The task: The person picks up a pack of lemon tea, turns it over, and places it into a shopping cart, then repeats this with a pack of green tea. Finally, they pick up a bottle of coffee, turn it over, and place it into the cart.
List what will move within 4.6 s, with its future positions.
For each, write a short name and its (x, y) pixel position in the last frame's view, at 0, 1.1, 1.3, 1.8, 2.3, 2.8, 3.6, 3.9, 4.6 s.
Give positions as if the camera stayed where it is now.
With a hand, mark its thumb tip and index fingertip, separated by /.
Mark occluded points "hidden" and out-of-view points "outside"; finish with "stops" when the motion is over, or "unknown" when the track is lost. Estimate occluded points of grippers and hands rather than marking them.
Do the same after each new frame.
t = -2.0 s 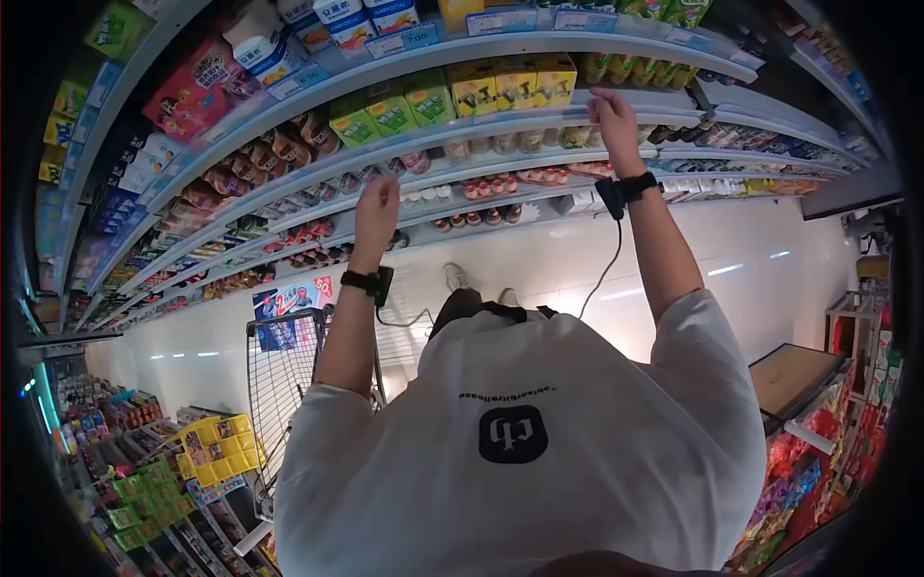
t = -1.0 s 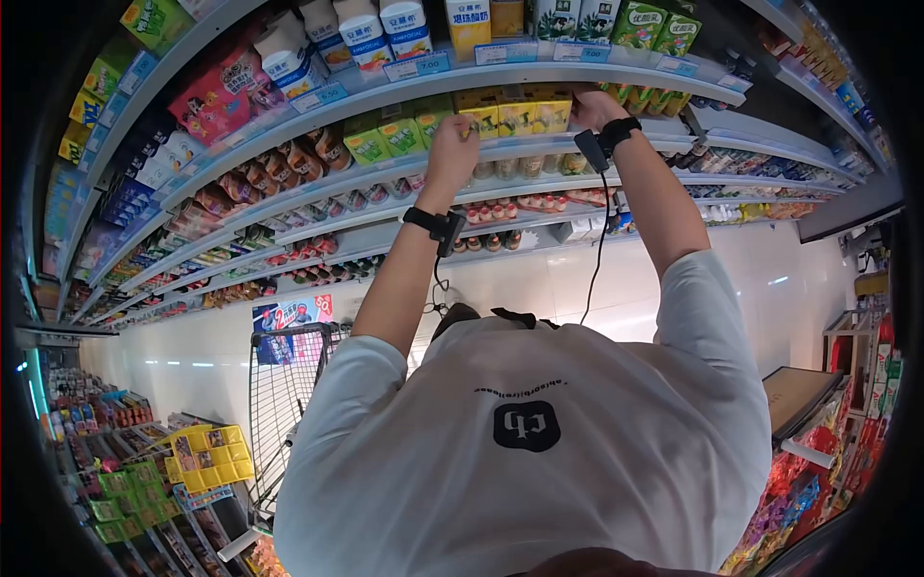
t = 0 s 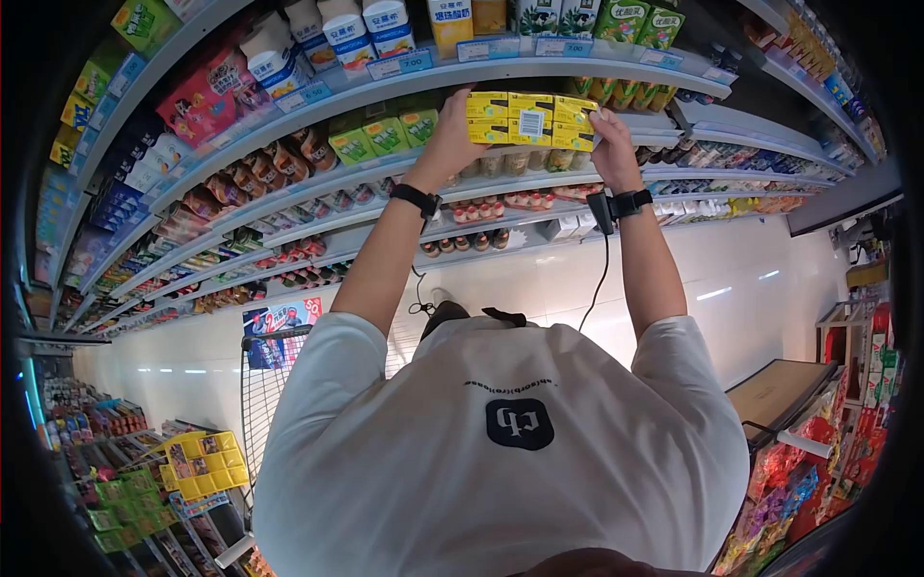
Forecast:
yellow lemon tea multipack: (531, 121) (465, 136) (427, 207) (289, 354) (264, 400) (280, 335) (298, 326) (297, 370) (302, 399)
left hand: (492, 138)/(466, 87) (433, 230)/(386, 134) (399, 278)/(334, 193) (302, 399)/(201, 313) (280, 433)/(187, 355) (234, 355)/(244, 316) (316, 421)/(229, 328) (326, 417)/(229, 349) (332, 427)/(258, 346)
right hand: (592, 113)/(594, 121) (519, 201)/(521, 151) (473, 258)/(476, 168) (339, 414)/(348, 253) (313, 453)/(293, 326) (303, 329)/(310, 295) (367, 303)/(324, 301) (337, 402)/(319, 310) (323, 437)/(265, 383)

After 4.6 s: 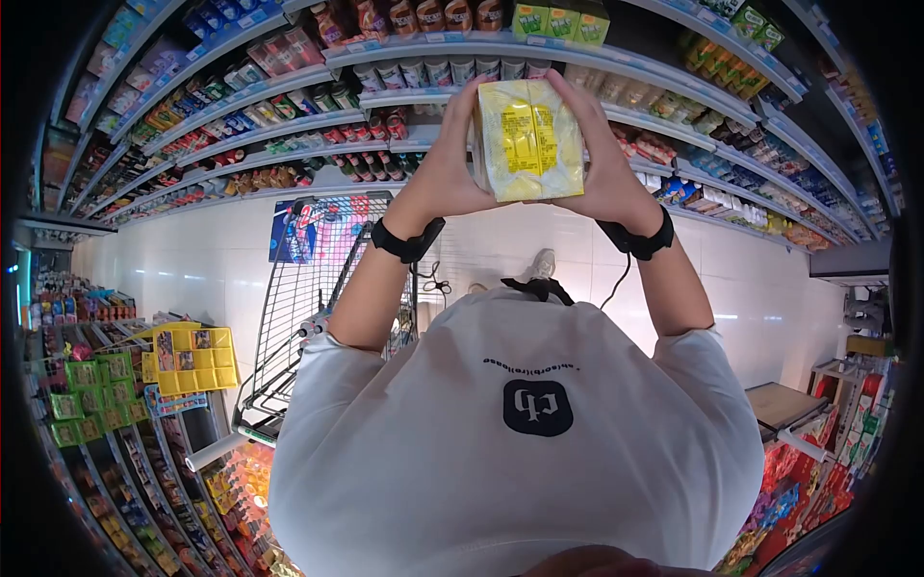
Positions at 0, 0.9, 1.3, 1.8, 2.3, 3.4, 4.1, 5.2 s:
yellow lemon tea multipack: (530, 140) (517, 64) (520, 105) (536, 50) (529, 104) (501, 85) (537, 72) (531, 111)
left hand: (524, 201)/(483, 82) (416, 75)/(453, 62) (447, 97)/(443, 81) (558, 126)/(476, 3) (544, 163)/(472, 60) (459, 45)/(431, 42) (481, 92)/(480, 66) (501, 143)/(450, 85)
right hand: (529, 196)/(549, 77) (620, 125)/(608, 20) (581, 94)/(562, 93) (598, 67)/(547, 55) (542, 167)/(546, 60) (541, 168)/(559, 81) (586, 107)/(602, 36) (577, 109)/(559, 63)

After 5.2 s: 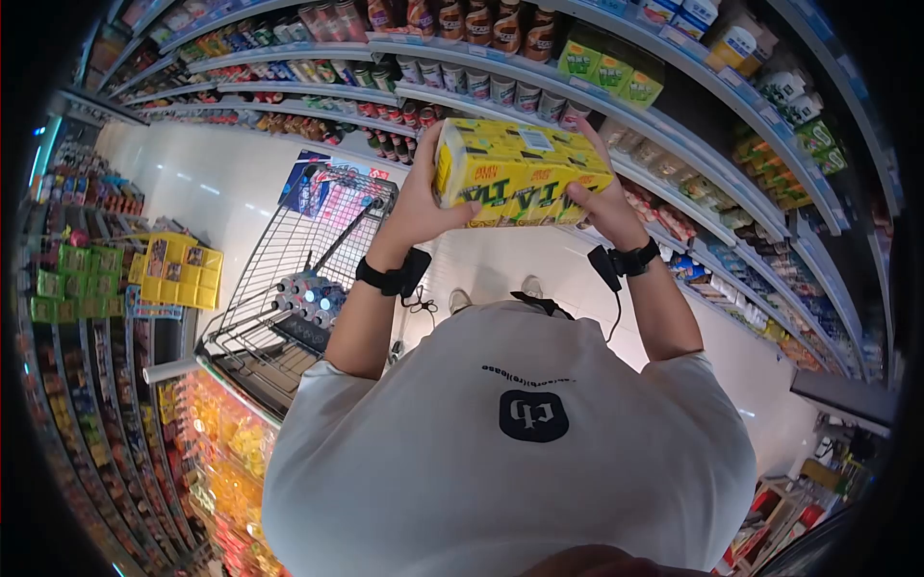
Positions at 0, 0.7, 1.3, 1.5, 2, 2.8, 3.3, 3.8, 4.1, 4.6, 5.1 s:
yellow lemon tea multipack: (523, 173) (424, 227) (345, 248) (343, 254) (332, 253) (322, 251) stops
left hand: (475, 201)/(447, 124) (419, 282)/(348, 250) (323, 301)/(281, 283) (321, 298)/(284, 284) (314, 274)/(290, 273) (302, 270)/(293, 261) (302, 267)/(295, 264) (301, 279)/(300, 279) (316, 289)/(314, 290) (346, 304)/(349, 311) (383, 288)/(370, 272)
right hand: (569, 186)/(578, 124) (456, 228)/(434, 143) (346, 254)/(305, 200) (340, 253)/(304, 222) (324, 230)/(302, 221) (317, 228)/(304, 226) (315, 225)/(304, 218) (337, 229)/(336, 230) (341, 219)/(339, 219) (495, 229)/(495, 227) (582, 298)/(581, 294)

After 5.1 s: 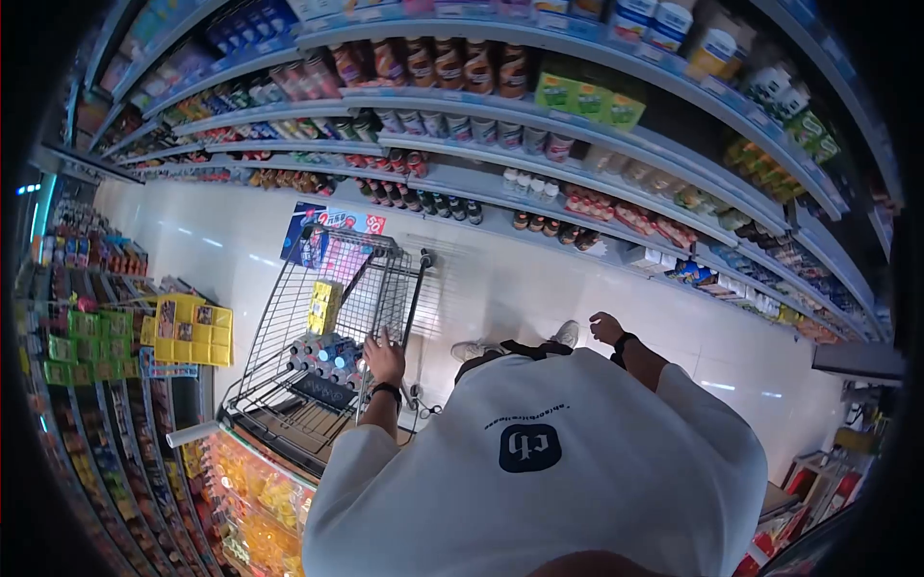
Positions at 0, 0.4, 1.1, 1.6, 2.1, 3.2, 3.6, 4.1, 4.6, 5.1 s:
green tea multipack: (591, 95) (591, 95) (591, 95) (591, 98) (617, 108) (607, 192) (602, 214) (596, 206) (608, 279) (657, 247)
left hand: (393, 344)/(378, 329) (468, 306)/(454, 289) (530, 122)/(522, 93) (557, 102)/(548, 81) (594, 105)/(580, 90) (575, 209)/(565, 158) (574, 241)/(559, 185) (540, 286)/(483, 150) (532, 332)/(500, 212) (597, 226)/(560, 156)
right hand: (590, 326)/(589, 322) (645, 334)/(645, 329) (670, 156)/(663, 149) (625, 112)/(636, 112) (648, 127)/(655, 136) (636, 212)/(655, 171) (630, 234)/(642, 185) (640, 271)/(663, 179) (656, 335)/(680, 250) (739, 270)/(712, 226)

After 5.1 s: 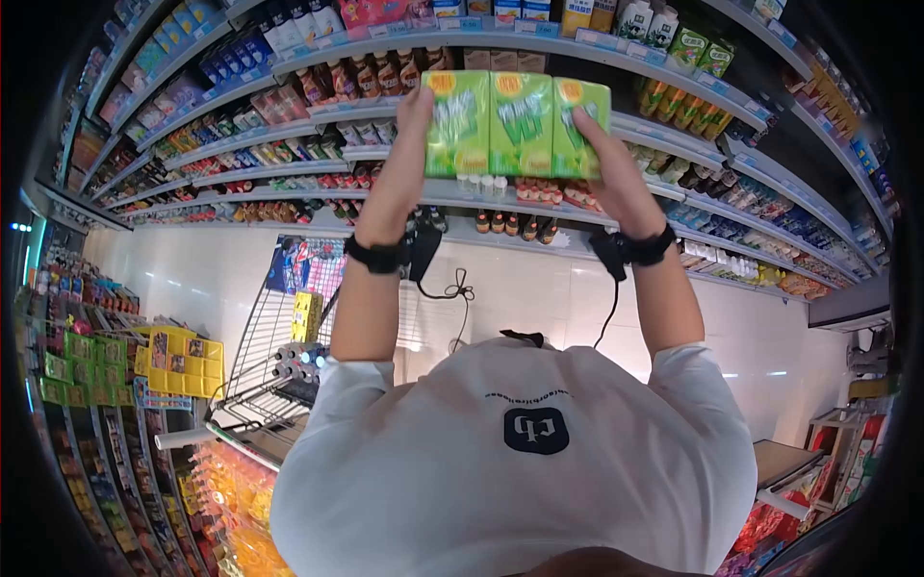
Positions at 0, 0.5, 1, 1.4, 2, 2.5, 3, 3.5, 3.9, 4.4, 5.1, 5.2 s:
green tea multipack: (515, 125) (514, 135) (512, 117) (505, 181) (506, 188) (491, 184) (508, 153) (510, 175) (512, 174) (511, 165) (510, 175) (512, 167)
left hand: (438, 98)/(431, 87) (452, 142)/(439, 107) (431, 181)/(411, 81) (427, 172)/(423, 142) (416, 171)/(424, 144) (402, 172)/(444, 172) (466, 206)/(422, 136) (482, 228)/(415, 148) (489, 228)/(411, 127) (476, 206)/(421, 136) (427, 183)/(440, 155) (426, 198)/(419, 144)
right hand: (586, 116)/(567, 107) (579, 131)/(554, 132) (597, 107)/(573, 95) (592, 144)/(554, 144) (597, 148)/(557, 137) (580, 171)/(564, 141) (554, 207)/(581, 133) (551, 222)/(583, 135) (559, 224)/(595, 118) (558, 210)/(574, 131) (574, 162)/(547, 164) (585, 156)/(552, 156)

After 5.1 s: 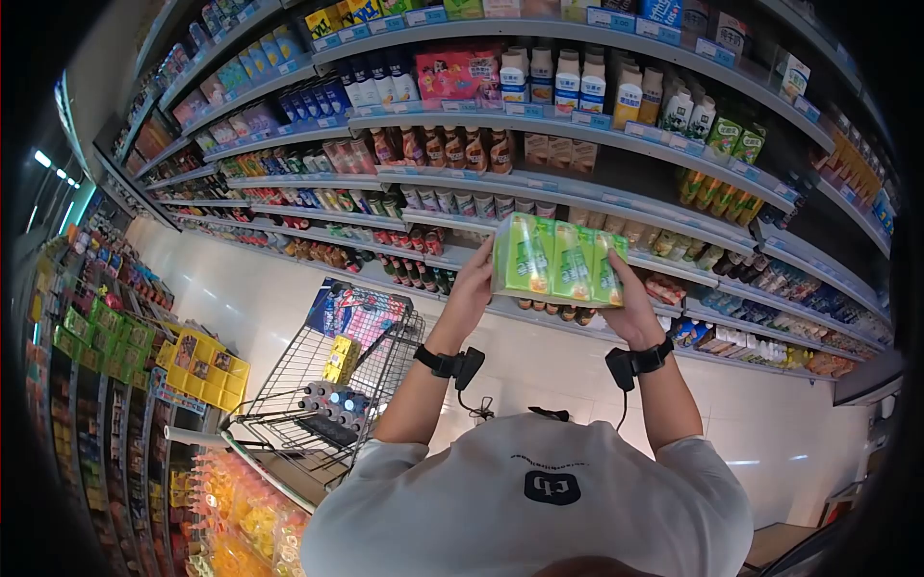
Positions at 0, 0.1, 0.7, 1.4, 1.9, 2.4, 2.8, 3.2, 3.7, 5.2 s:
green tea multipack: (557, 261) (560, 254) (537, 268) (536, 276) (529, 276) (510, 267) (495, 289) (529, 288) (533, 310) (323, 349)
left hand: (486, 260)/(498, 236) (484, 274)/(482, 224) (503, 316)/(444, 228) (498, 324)/(447, 229) (494, 324)/(439, 235) (486, 331)/(416, 237) (438, 288)/(451, 266) (480, 355)/(475, 296) (513, 357)/(473, 295) (327, 375)/(297, 357)
right hand: (613, 253)/(590, 253) (623, 248)/(596, 246) (597, 308)/(605, 225) (575, 322)/(601, 223) (571, 319)/(592, 223) (564, 311)/(587, 212) (559, 312)/(555, 238) (560, 320)/(581, 246) unknown

